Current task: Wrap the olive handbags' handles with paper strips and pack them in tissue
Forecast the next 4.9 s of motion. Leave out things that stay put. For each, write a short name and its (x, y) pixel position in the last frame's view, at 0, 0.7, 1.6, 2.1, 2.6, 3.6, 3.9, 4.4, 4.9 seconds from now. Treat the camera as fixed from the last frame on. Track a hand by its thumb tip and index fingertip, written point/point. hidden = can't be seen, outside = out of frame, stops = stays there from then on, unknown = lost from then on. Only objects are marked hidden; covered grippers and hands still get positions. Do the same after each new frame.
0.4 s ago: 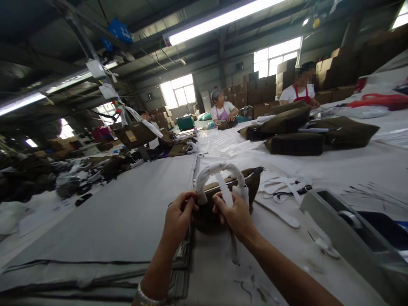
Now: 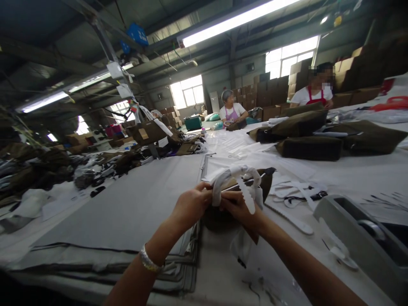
left hand: (211, 197)/(221, 196) (196, 218)/(197, 219) (217, 212)/(217, 209) (217, 211)/(218, 210) (219, 213)/(219, 213) (218, 213)/(219, 214) stops
right hand: (218, 197)/(221, 209) (233, 207)/(237, 203) (225, 212)/(223, 209) (223, 210)/(222, 210) (226, 211)/(227, 209) (225, 213)/(226, 211) (225, 213)/(225, 213) stops

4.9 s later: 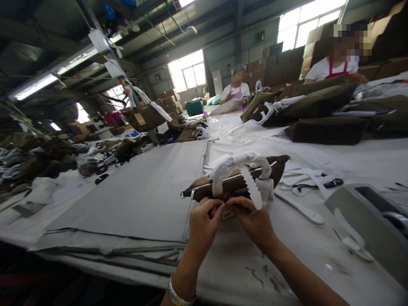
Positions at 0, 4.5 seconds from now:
olive handbag with white-wrapped handles: (234, 186) outside
left hand: (223, 206)/(224, 208) (264, 165)/(266, 165)

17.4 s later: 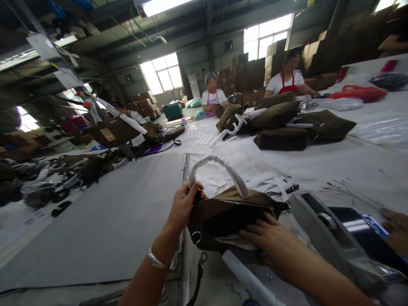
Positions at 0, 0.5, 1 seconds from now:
olive handbag with black shoulder strap: (235, 223) (231, 216) (224, 226)
left hand: (198, 183)/(201, 188) (210, 200)/(212, 201) (162, 228)/(150, 215)
right hand: (257, 256)/(236, 233) (249, 254)/(231, 237) outside

